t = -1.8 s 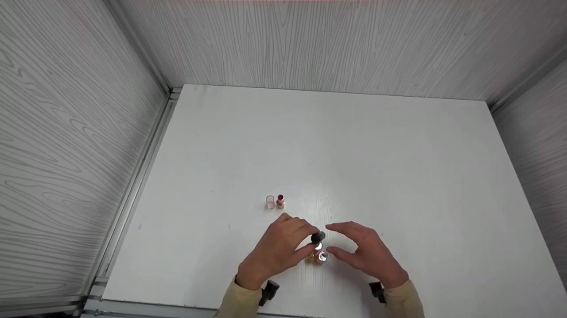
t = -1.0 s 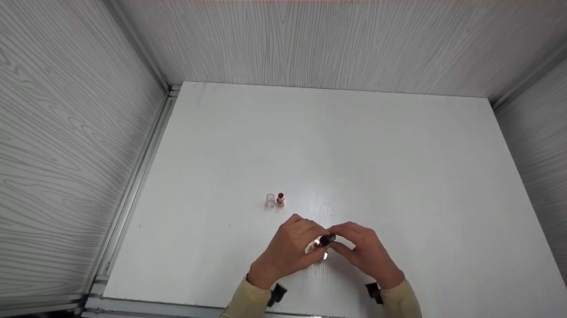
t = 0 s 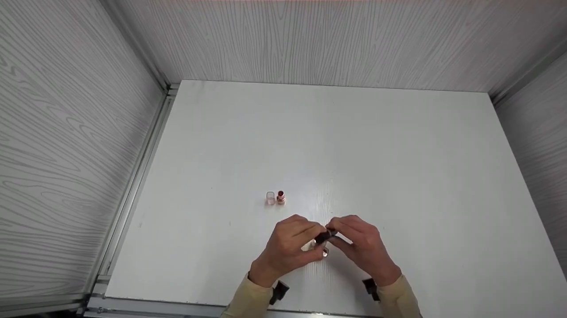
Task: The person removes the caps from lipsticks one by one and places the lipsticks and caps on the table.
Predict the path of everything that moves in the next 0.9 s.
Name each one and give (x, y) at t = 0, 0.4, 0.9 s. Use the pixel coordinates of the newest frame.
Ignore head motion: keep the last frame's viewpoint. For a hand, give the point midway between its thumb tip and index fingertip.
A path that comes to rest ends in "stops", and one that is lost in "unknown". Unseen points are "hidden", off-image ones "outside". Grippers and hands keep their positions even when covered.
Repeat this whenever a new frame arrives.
pink lipstick with black base: (332, 233) (341, 222) (350, 217)
black lipstick cap: (322, 238) (300, 217) (296, 203)
left hand: (322, 232) (302, 213) (295, 197)
right hand: (322, 228) (333, 220) (342, 215)

